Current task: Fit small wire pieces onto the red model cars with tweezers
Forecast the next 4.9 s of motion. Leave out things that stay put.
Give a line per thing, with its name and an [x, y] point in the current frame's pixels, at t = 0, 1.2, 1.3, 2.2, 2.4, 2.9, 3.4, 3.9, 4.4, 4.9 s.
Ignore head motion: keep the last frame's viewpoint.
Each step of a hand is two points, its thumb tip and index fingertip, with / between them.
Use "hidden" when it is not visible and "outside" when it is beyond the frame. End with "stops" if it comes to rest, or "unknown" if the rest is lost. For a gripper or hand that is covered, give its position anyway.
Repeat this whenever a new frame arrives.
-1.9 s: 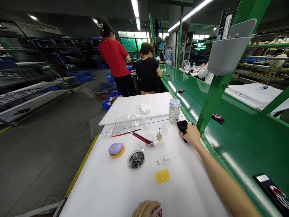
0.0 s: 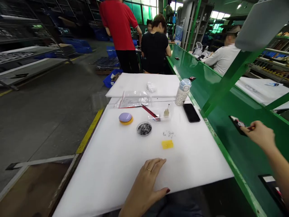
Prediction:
red and white model car on black base: [240, 125] [161, 173] [161, 175] [161, 174] [161, 173] [160, 174] [157, 166] [155, 161] stops
black tweezers with yellow band: [251, 128] [187, 117] [196, 147] [185, 162] [190, 159] [177, 111] [184, 125] [180, 120] stops
thin glue needle with ball end: [168, 107] [172, 142] [173, 147] [174, 161] [175, 159] [168, 108] [165, 109] stops
left hand: [165, 184]/[165, 160] [167, 196]/[160, 161] [167, 196]/[160, 161] [168, 198]/[160, 161] [167, 200]/[160, 161] [169, 206]/[160, 158] [168, 197]/[159, 157] [162, 188]/[157, 155] stops
right hand: [239, 126]/[251, 128] [177, 109]/[183, 117] [180, 128]/[187, 136] [172, 153]/[180, 161] [178, 148]/[184, 157] [166, 102]/[172, 107] [171, 125]/[173, 123] [171, 125]/[176, 125] [170, 124]/[175, 122] [169, 124]/[175, 122]

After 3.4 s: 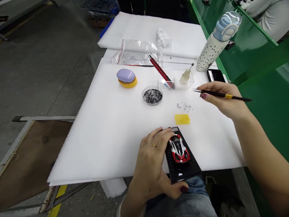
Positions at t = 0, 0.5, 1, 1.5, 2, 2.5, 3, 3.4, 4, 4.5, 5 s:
black tweezers with yellow band: [224, 96] [207, 90] [206, 89] [205, 90] [207, 90] [208, 90] [211, 110] [206, 112] [211, 127] [210, 130] [208, 131]
left hand: [191, 190]/[175, 135] [187, 184]/[174, 132] [189, 184]/[174, 133] [189, 184]/[175, 132] [189, 187]/[174, 133] [189, 189]/[173, 132] [187, 186]/[173, 133] [187, 187]/[173, 133] [191, 190]/[174, 133] [183, 169]/[175, 135] [187, 177]/[175, 135]
right hand: [200, 93]/[198, 92] [190, 96]/[197, 97] [190, 95]/[197, 93] [188, 95]/[196, 93] [192, 96]/[198, 94] [191, 95]/[199, 94] [196, 112]/[200, 112] [188, 116]/[193, 116] [197, 130]/[205, 131] [193, 133]/[202, 135] [192, 134]/[200, 136]

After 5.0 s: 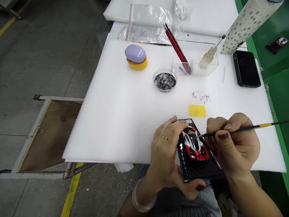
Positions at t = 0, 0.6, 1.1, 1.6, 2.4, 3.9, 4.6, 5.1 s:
red and white model car on black base: [196, 147] [197, 147] [197, 147] [197, 148] [197, 148] [208, 152] outside outside
black tweezers with yellow band: [244, 129] [244, 128] [244, 129] [244, 129] [244, 129] outside outside outside
left hand: [209, 181]/[191, 128] [209, 180]/[191, 127] [198, 158]/[190, 127] [198, 158]/[190, 127] [197, 155]/[190, 127] [232, 193]/[195, 129] outside/[231, 214] outside
right hand: [218, 130]/[229, 133] [218, 130]/[228, 133] [217, 131]/[228, 134] [218, 131]/[229, 134] [218, 130]/[230, 134] [262, 137]/[242, 136] [288, 139]/outside outside

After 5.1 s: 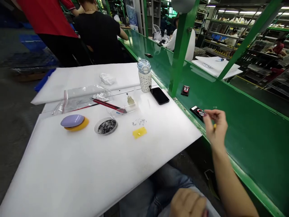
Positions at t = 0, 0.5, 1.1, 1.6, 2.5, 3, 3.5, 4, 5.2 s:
red and white model car on black base: [200, 113] [220, 134] [220, 134] [220, 134] [220, 134] [220, 134] [220, 134] [220, 134] hidden
red and white model car on black base: [186, 90] [186, 90] [186, 90] [186, 90] [186, 90] [186, 90] [186, 90] [186, 90] [201, 103]
black tweezers with yellow band: [214, 126] [175, 123] [169, 125] [166, 128] [166, 106] [173, 102] [172, 103] [174, 102] [206, 107]
left hand: [209, 205]/[213, 201] [203, 163]/[201, 155] [206, 168]/[208, 163] [180, 161]/[183, 161] [165, 167]/[165, 173] [158, 160]/[156, 167] [154, 153]/[152, 151] [150, 153]/[150, 151] [102, 164]/[108, 159]
right hand: [200, 117]/[204, 114] [169, 117]/[172, 114] [165, 120]/[167, 117] [162, 122]/[163, 120] [160, 105]/[162, 101] [169, 103]/[167, 98] [168, 104]/[166, 99] [170, 103]/[169, 97] [198, 107]/[205, 106]

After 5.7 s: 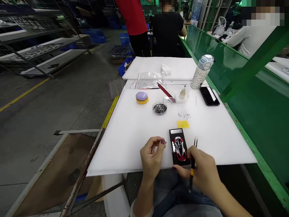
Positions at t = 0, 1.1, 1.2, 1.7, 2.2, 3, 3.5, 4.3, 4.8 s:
black tweezers with yellow band: [193, 165] [206, 133] [205, 135] [205, 135] [216, 125] [212, 100] [196, 101] stops
thin glue needle with ball end: [184, 88] [191, 135] [191, 134] [191, 134] [198, 119] [186, 86] stops
left hand: [163, 140]/[164, 141] [163, 142]/[165, 143] [163, 142]/[165, 143] [163, 142]/[165, 142] [164, 142]/[166, 142] [184, 176]/[179, 135] [192, 170]/[179, 132] [188, 174]/[177, 133] [188, 176]/[178, 133]
right hand: [183, 155]/[190, 158] [191, 129]/[199, 133] [191, 129]/[198, 133] [190, 129]/[198, 134] [199, 112]/[204, 119] [211, 86]/[195, 93] [185, 107]/[188, 109] [186, 106]/[192, 105] [185, 106]/[191, 104]

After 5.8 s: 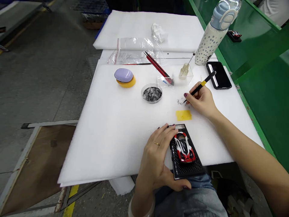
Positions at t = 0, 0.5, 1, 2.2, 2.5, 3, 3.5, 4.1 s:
black tweezers with yellow band: [200, 87] [199, 88] [199, 87] [209, 111] [209, 110] [220, 135] [216, 137] [217, 138]
left hand: [194, 198]/[178, 130] [194, 199]/[179, 130] [194, 201]/[178, 130] [196, 202]/[179, 131] [195, 204]/[179, 131] [198, 187]/[181, 129] [198, 193]/[180, 130] [198, 191]/[180, 130]
right hand: [184, 95]/[191, 94] [184, 96]/[191, 94] [184, 94]/[191, 93] [186, 117]/[195, 116] [189, 117]/[198, 116] [204, 132]/[213, 139] [200, 135]/[210, 142] [199, 135]/[209, 142]

